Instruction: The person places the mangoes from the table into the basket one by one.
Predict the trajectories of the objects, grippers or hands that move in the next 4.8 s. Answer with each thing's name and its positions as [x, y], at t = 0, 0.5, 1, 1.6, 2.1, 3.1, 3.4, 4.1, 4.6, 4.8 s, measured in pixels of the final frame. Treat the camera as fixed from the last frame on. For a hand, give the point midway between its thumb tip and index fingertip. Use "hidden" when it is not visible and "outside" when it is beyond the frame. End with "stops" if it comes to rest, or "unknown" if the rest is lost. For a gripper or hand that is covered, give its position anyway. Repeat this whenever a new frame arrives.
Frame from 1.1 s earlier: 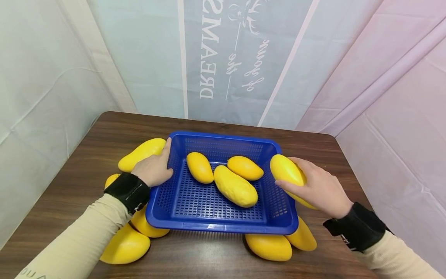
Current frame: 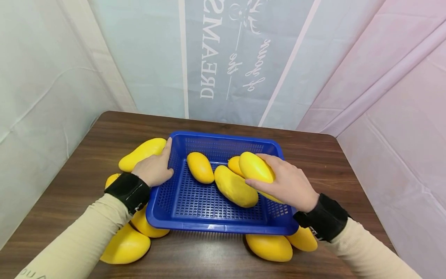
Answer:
large yellow mango: [261, 176] [248, 174] [239, 177] [232, 179] [226, 178] [205, 177] [199, 179] [195, 187] [198, 191] [199, 191]
right hand: [255, 168] [242, 167] [234, 171] [227, 173] [221, 173] [199, 174] [192, 176] [186, 183] [188, 187] [189, 187]

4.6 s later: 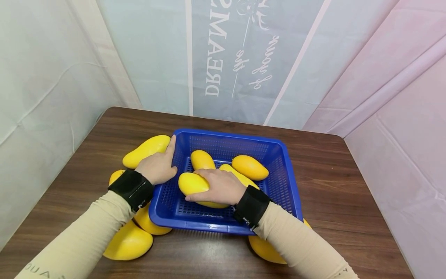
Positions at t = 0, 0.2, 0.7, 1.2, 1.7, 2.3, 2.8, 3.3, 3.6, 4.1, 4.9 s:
large yellow mango: [201, 190] [202, 190] [204, 192] [203, 193] [203, 197] [204, 203] stops
right hand: [192, 186] [192, 186] [194, 186] [192, 191] [191, 197] [192, 203] [193, 204] [193, 205] [193, 205] [192, 204] [200, 184]

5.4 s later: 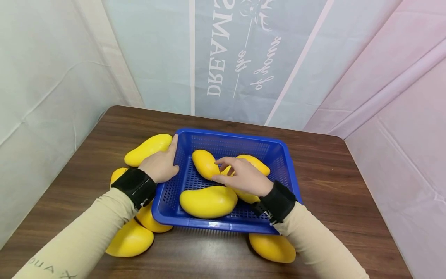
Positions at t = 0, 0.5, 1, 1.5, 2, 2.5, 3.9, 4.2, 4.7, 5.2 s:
orange-yellow mango: [307, 221] [307, 221] [307, 221] [307, 221] [307, 221] [307, 221] [299, 244] [299, 244] [300, 244] [302, 241]
right hand: [216, 173] [247, 171] [271, 187] [295, 198] [312, 205] [303, 212] [283, 217] [285, 217] [286, 216] [291, 218]

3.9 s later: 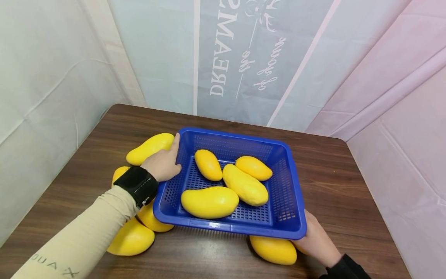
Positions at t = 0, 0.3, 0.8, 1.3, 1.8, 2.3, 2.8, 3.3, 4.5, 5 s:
orange-yellow mango: [301, 246] [301, 246] [302, 246] [304, 243] [312, 228] [318, 219] [321, 210] [315, 202] [274, 207] [267, 209]
right hand: [285, 219] [287, 218] [288, 217] [292, 220] [302, 216] [310, 206] [313, 197] [305, 188] [263, 205] [256, 208]

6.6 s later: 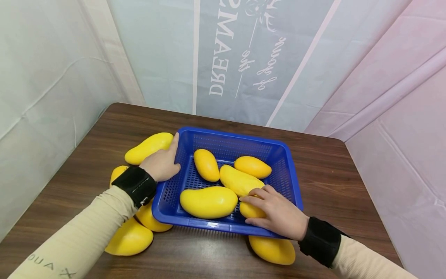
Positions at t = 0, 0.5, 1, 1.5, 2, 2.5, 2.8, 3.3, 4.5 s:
right hand: [246, 213] [245, 215] [245, 215] [245, 215] [245, 215] [245, 214] [245, 214] [248, 213] [254, 225]

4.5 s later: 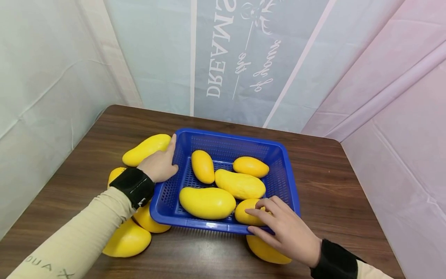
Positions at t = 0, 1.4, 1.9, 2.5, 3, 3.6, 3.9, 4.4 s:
orange-yellow mango: [267, 250] [267, 250] [267, 250] [268, 250] [268, 251] [267, 253] [264, 261] [260, 268]
right hand: [251, 224] [253, 264] [254, 265] [251, 257] [252, 257] [251, 259] [248, 267] [245, 278]

